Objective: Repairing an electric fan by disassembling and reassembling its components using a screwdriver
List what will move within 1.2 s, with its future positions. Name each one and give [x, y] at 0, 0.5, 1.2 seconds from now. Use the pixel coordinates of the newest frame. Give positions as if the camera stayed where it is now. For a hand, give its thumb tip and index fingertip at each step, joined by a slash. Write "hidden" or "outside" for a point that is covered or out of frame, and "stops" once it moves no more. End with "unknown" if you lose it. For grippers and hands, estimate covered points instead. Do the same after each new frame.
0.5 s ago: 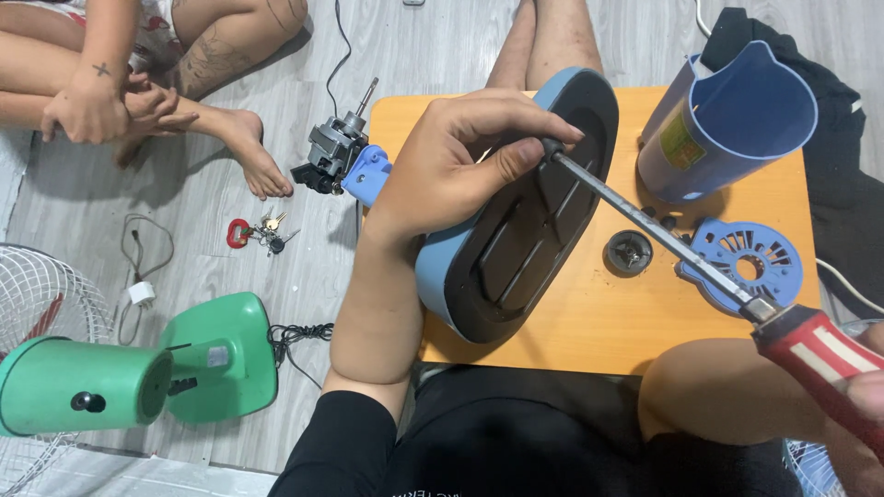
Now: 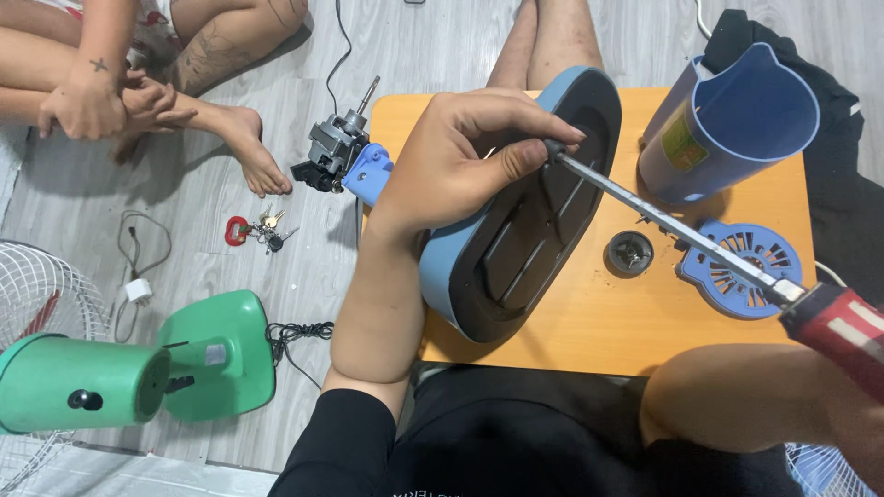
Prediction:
dark screw: [552, 150] [562, 161] [547, 207]
left hand: [553, 156]/[570, 139] [556, 172]/[575, 155] [497, 141]/[573, 124]

